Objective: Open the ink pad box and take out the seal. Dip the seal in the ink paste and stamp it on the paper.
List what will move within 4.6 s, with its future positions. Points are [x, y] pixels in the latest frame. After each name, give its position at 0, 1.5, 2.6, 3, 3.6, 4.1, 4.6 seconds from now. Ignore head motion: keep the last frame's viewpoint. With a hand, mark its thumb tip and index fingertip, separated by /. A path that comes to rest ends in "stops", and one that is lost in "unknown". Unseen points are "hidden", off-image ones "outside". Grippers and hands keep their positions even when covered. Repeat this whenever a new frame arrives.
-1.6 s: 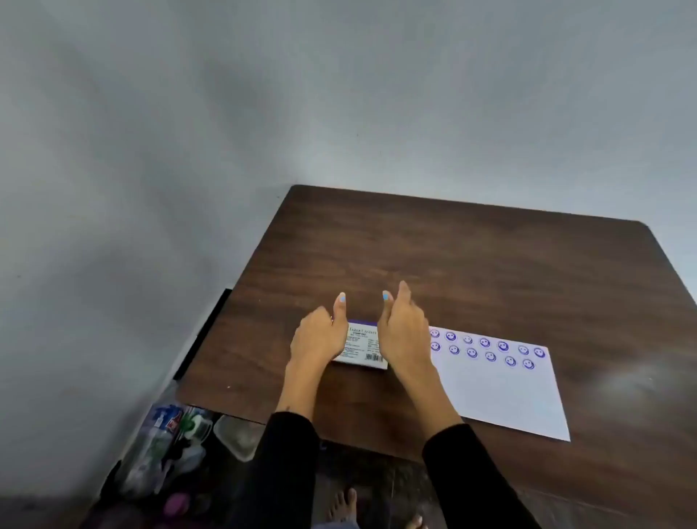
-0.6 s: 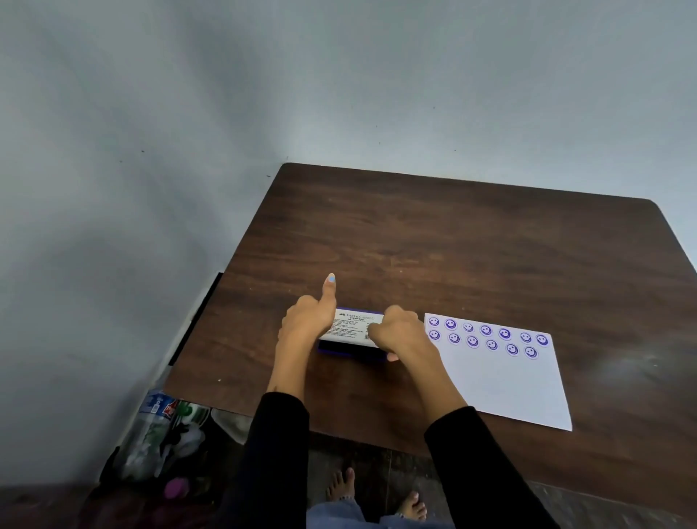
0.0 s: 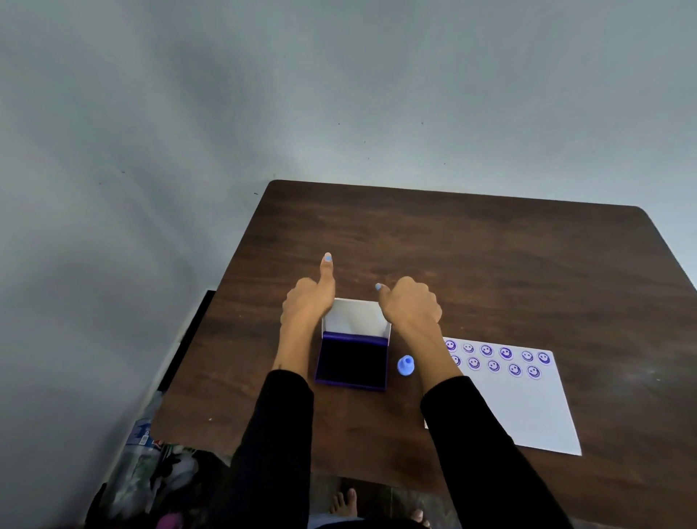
small blue seal stamp: [406, 363] [407, 352] [421, 349] [432, 333] [443, 319] [400, 326] [370, 352]
round blue stamp cap: [405, 370] [403, 358] [414, 357] [414, 366] [415, 384] stops
left hand: [326, 257]/[315, 291] [409, 362]/[395, 344] [420, 359]/[407, 343] [417, 369]/[408, 354] [400, 369]/[354, 329] [398, 389]/[310, 350] [396, 388]/[316, 353]
right hand: [383, 281]/[399, 293] [409, 341]/[412, 342] [415, 344]/[421, 337] [433, 335]/[431, 320] [447, 317]/[439, 310] [402, 329]/[394, 327] [365, 354]/[368, 348]

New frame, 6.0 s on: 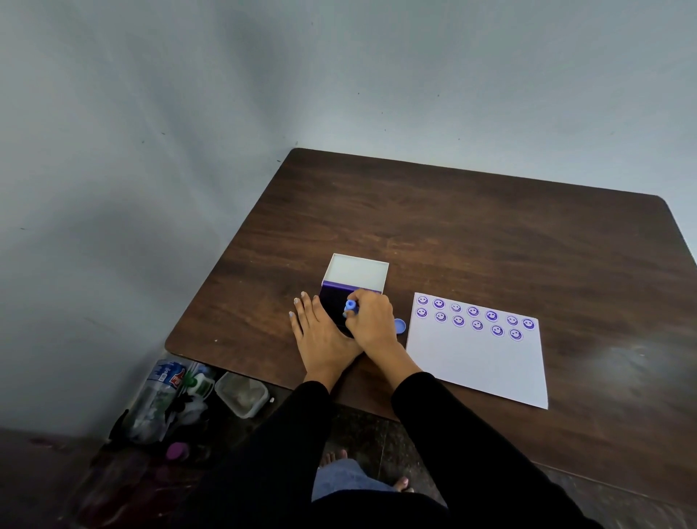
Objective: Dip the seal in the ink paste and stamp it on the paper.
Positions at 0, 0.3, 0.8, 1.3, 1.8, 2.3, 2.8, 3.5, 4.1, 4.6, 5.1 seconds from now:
small blue seal stamp: [351, 307] [350, 307] [441, 275] [531, 303] [578, 340] [513, 319] [434, 316] [423, 318] [421, 320] [422, 320] [508, 290]
left hand: [357, 323]/[313, 297] [363, 325]/[312, 293] [394, 349]/[390, 329] [431, 359]/[441, 327] [431, 357]/[429, 318] [432, 349]/[424, 302] [417, 351]/[417, 296] [411, 345]/[417, 296] [410, 347]/[417, 297] [410, 347]/[416, 298] [417, 342]/[408, 291]
right hand: [348, 311]/[351, 303] [344, 308]/[353, 301] [441, 272]/[446, 271] [541, 301]/[537, 301] [590, 342]/[579, 340] [520, 318]/[514, 318] [431, 312]/[441, 312] [417, 320]/[426, 316] [414, 320]/[424, 319] [413, 318]/[424, 318] [505, 277]/[505, 286]

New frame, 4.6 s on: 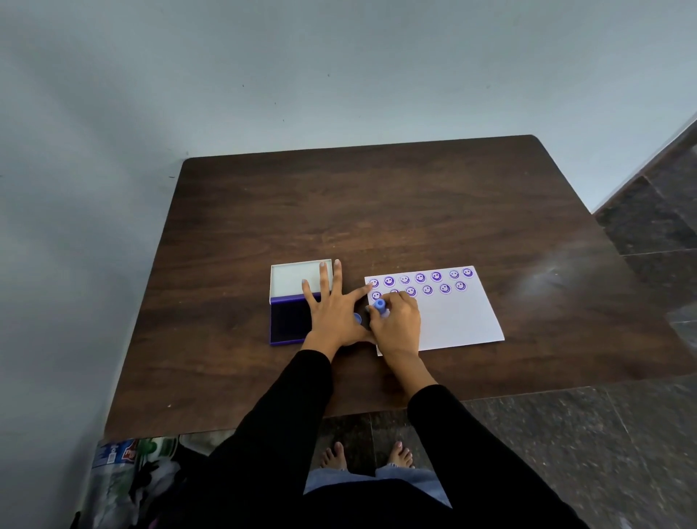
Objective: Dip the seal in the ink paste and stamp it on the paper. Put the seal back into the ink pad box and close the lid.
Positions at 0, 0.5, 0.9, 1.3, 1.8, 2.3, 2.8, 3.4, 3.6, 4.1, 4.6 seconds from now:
small blue seal stamp: [380, 305] [451, 256] [447, 252] [406, 244] [342, 258] [339, 268] [338, 269] [339, 273] [338, 276] [355, 291] [355, 295]
round blue stamp cap: [357, 319] [357, 319] [354, 319] [346, 285] [331, 279] [332, 275] [332, 272] [334, 276] [334, 280] [355, 297] [355, 299]
left hand: [376, 333]/[367, 284] [383, 327]/[359, 280] [360, 325]/[349, 308] [349, 288]/[341, 282] [334, 278]/[325, 271] [333, 274]/[329, 266] [334, 274]/[326, 262] [336, 275]/[328, 267] [340, 283]/[329, 270] [294, 278]/[295, 267] [268, 258]/[268, 270]
right hand: [372, 306]/[382, 302] [444, 244]/[446, 252] [445, 240]/[443, 249] [403, 238]/[400, 243] [336, 254]/[337, 253] [336, 265]/[335, 264] [341, 267]/[336, 264] [340, 270]/[337, 269] [338, 272]/[339, 268] [362, 287]/[353, 283] [347, 263]/[341, 253]

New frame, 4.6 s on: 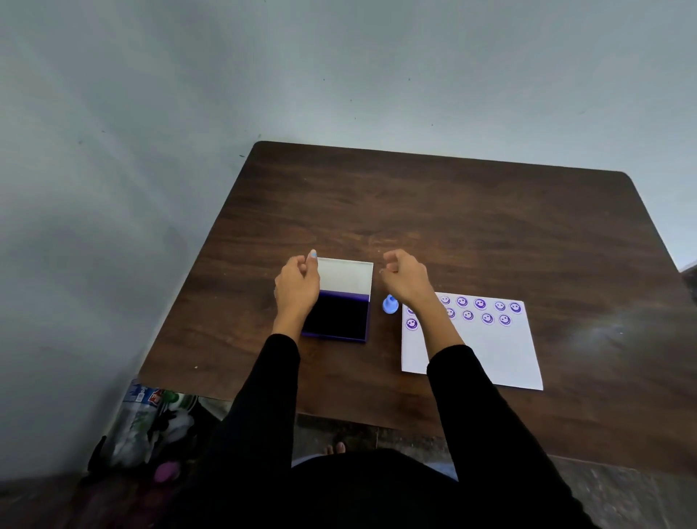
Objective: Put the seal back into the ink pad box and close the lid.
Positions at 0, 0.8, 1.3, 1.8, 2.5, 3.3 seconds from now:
purple ink pad box with white hinged lid: [339, 298] [335, 295] [333, 314] [334, 317] [339, 315] [348, 317]
small blue seal stamp: [390, 303] [390, 303] [390, 303] [390, 303] [390, 303] [384, 318]
round blue stamp cap: [390, 309] [390, 309] [390, 309] [390, 309] [390, 309] [382, 322]
left hand: [312, 250]/[310, 261] [296, 231]/[296, 253] [283, 260]/[294, 289] [290, 283]/[299, 320] [297, 278]/[299, 307] [333, 274]/[323, 283]
right hand: [388, 271]/[384, 260] [369, 256]/[379, 247] [373, 293]/[363, 297] [367, 329]/[365, 320] [384, 320]/[396, 318] [384, 318]/[379, 305]

